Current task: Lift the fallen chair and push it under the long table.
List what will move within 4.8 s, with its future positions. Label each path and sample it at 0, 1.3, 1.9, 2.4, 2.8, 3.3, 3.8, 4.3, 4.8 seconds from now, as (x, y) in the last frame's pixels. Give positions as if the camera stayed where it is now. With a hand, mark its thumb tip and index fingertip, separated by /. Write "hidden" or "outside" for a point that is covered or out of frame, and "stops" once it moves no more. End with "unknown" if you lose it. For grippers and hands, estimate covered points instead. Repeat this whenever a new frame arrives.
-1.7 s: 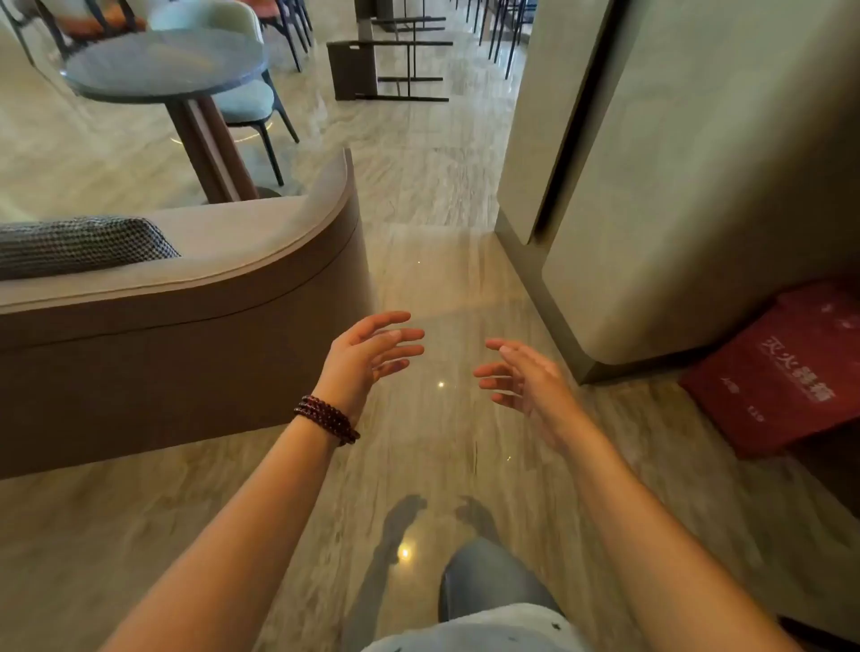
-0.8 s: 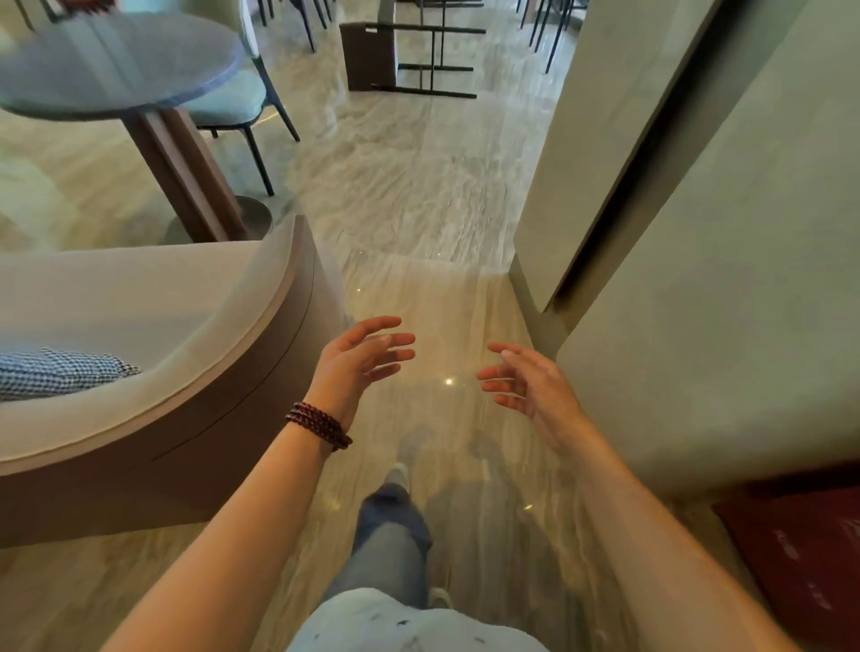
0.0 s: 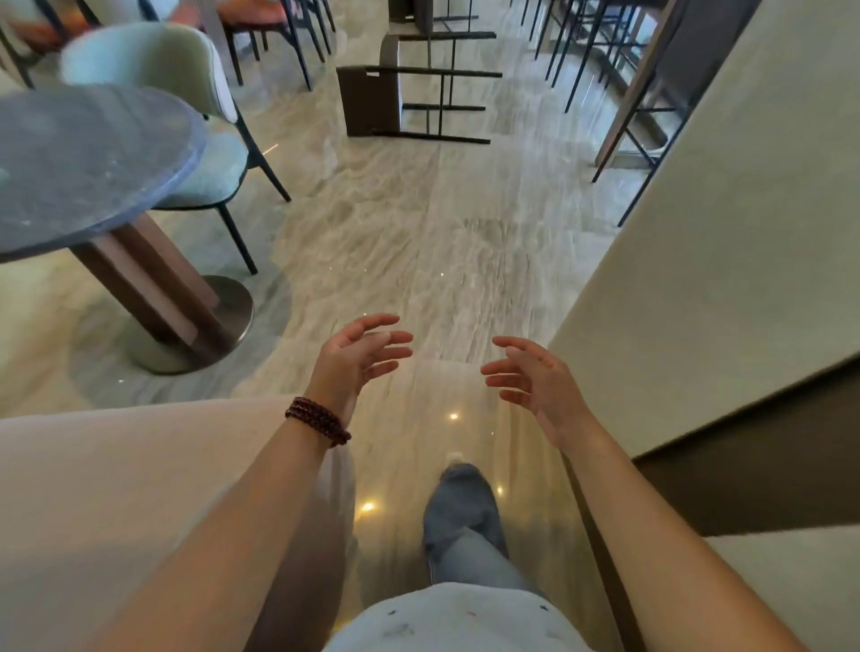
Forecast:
dark brown bar chair: (390, 91) (390, 91) (390, 91) (390, 91) (390, 91) (390, 91) (400, 87) (402, 76) (407, 48)
left hand: (387, 334)/(399, 321) (340, 41)/(345, 35) outside outside outside (321, 2)/(322, 0) (327, 63)/(330, 69) (341, 61)/(339, 62) (349, 34)/(345, 40)
right hand: (509, 350)/(491, 343) (397, 47)/(389, 47) (385, 2)/(379, 2) outside outside (340, 1)/(338, 3) (340, 76)/(336, 72) (345, 59)/(342, 57) (349, 4)/(346, 4)

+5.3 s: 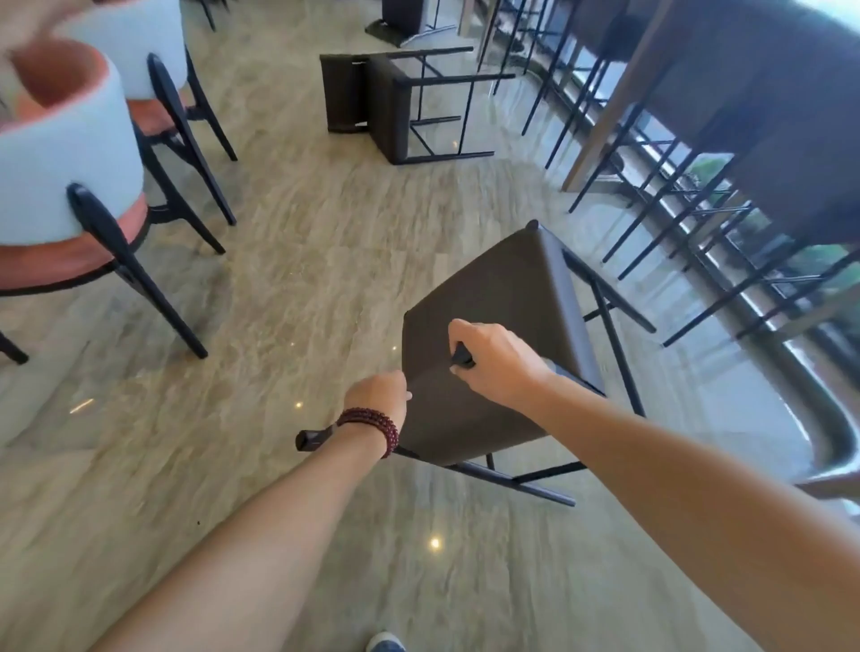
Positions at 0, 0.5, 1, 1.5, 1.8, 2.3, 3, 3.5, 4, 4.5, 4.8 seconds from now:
dark brown bar chair: (494, 309) (614, 305) (704, 341) (841, 414) outside outside outside outside outside outside outside
left hand: (401, 384)/(392, 387) (644, 337)/(613, 318) (736, 388)/(670, 351) (813, 396)/(808, 386) outside outside outside outside outside outside outside
right hand: (454, 363)/(461, 352) (747, 341)/(787, 332) outside outside outside outside outside outside outside outside outside

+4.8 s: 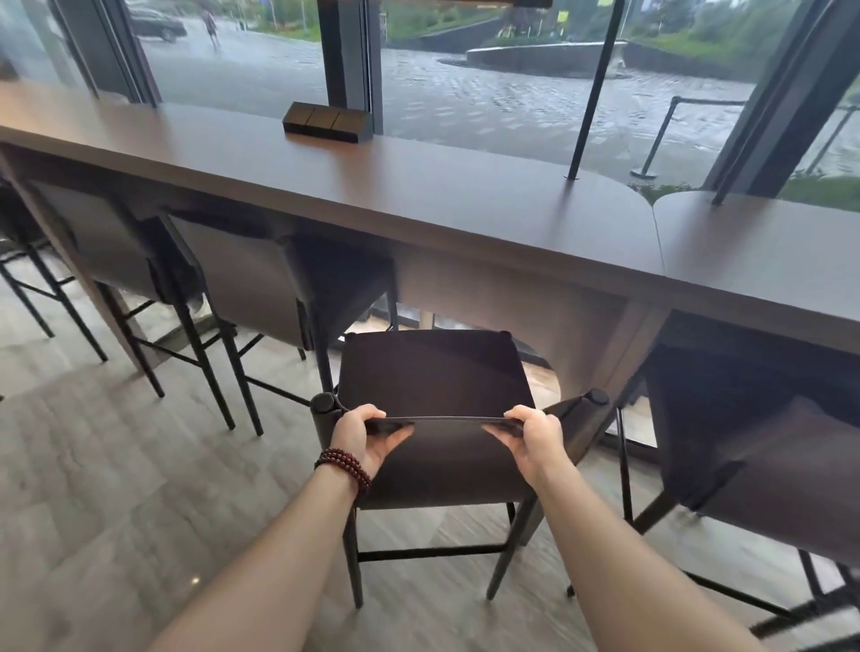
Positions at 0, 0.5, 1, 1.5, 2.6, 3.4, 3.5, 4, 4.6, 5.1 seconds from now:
dark brown bar chair: (437, 410) (432, 408) (417, 390) (411, 396) outside hidden hidden hidden hidden hidden
left hand: (388, 415)/(381, 411) (376, 391)/(379, 398) (355, 371)/(359, 370) (331, 370)/(341, 385) outside outside outside outside outside outside
right hand: (503, 417)/(513, 409) (494, 390)/(500, 402) (464, 387)/(476, 388) (450, 385)/(451, 397) outside outside outside outside outside outside

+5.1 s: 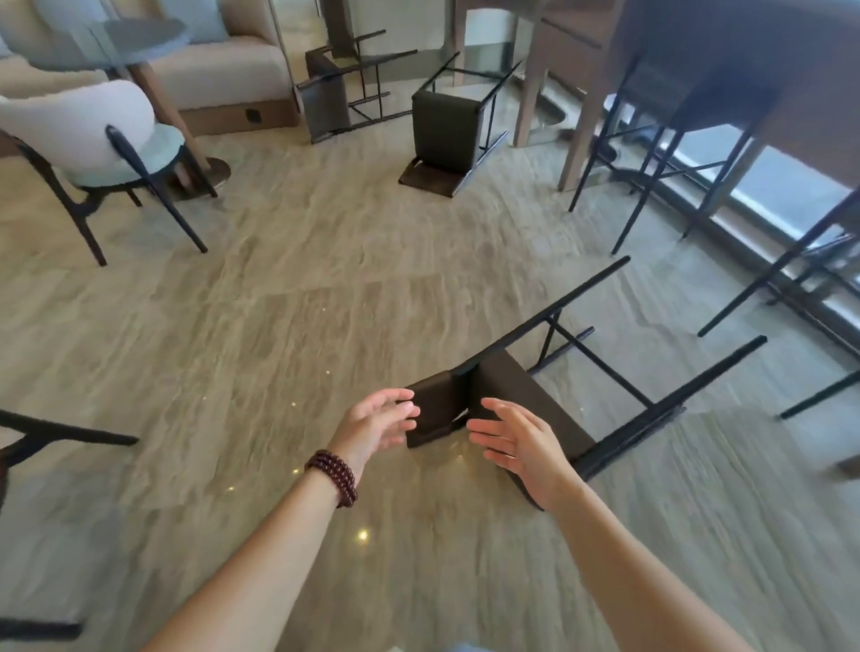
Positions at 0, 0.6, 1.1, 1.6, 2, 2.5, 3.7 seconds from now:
dark brown bar chair: (527, 410) (527, 410) (537, 428) (557, 427) (606, 411) (628, 361) (642, 292)
left hand: (409, 404)/(416, 396) (415, 356)/(414, 350) (414, 401)/(415, 389) (442, 396)/(442, 385) (508, 348)/(505, 346) (566, 228)/(571, 228) (531, 186)/(567, 190)
right hand: (494, 405)/(479, 401) (449, 357)/(444, 357) (421, 390)/(435, 394) (438, 375)/(442, 381) (506, 325)/(506, 335) (585, 204)/(571, 217) (528, 267)/(546, 239)

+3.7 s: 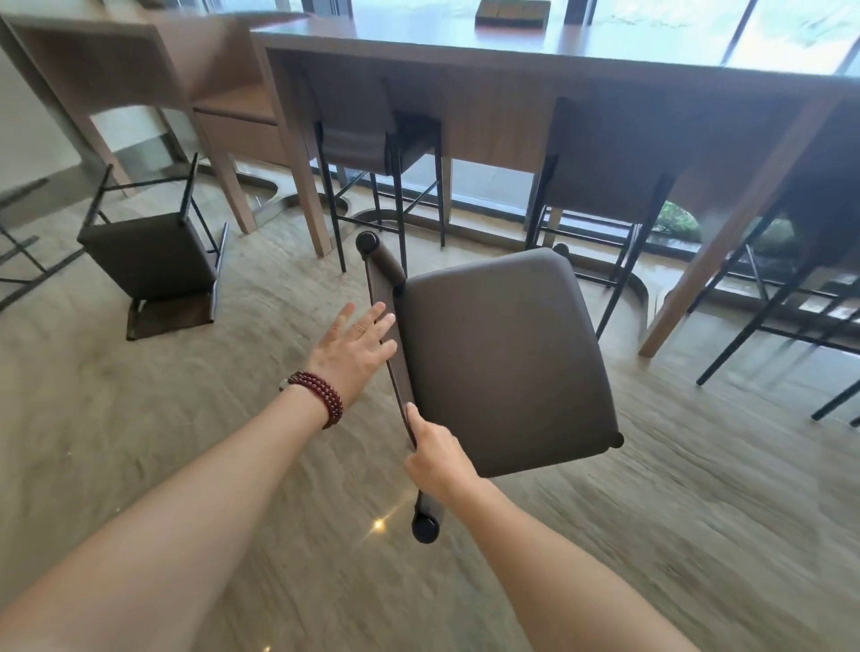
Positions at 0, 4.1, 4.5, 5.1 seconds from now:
dark brown bar chair: (504, 363) (455, 192) (450, 178) (441, 187)
right hand: (420, 455)/(409, 398) (467, 90)/(470, 108) (456, 104)/(458, 96) (441, 120)/(443, 112)

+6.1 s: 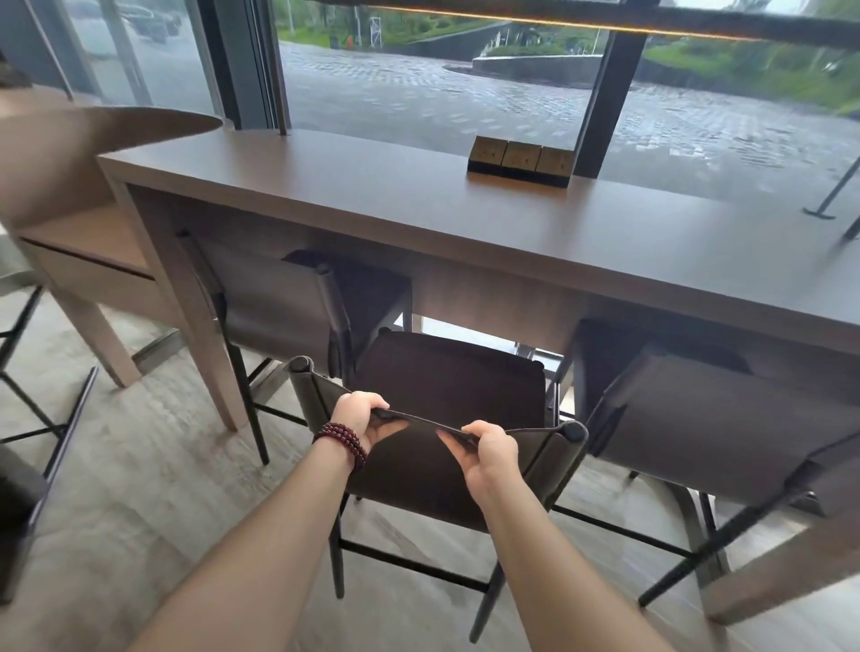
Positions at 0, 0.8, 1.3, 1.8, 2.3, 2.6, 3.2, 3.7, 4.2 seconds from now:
dark brown bar chair: (443, 419) (441, 435) (428, 429) (428, 429) hidden hidden hidden hidden hidden
dark brown bar chair: (16, 491) (16, 491) (16, 491) (16, 491) (16, 491) (16, 491) (16, 491) (16, 491) outside
left hand: (386, 410)/(389, 401) (359, 419)/(365, 418) (33, 520)/(65, 503) outside outside outside outside outside outside
right hand: (457, 434)/(465, 422) (441, 439)/(445, 462) (180, 491)/(170, 495) outside outside outside outside outside (1, 571)/(21, 568)

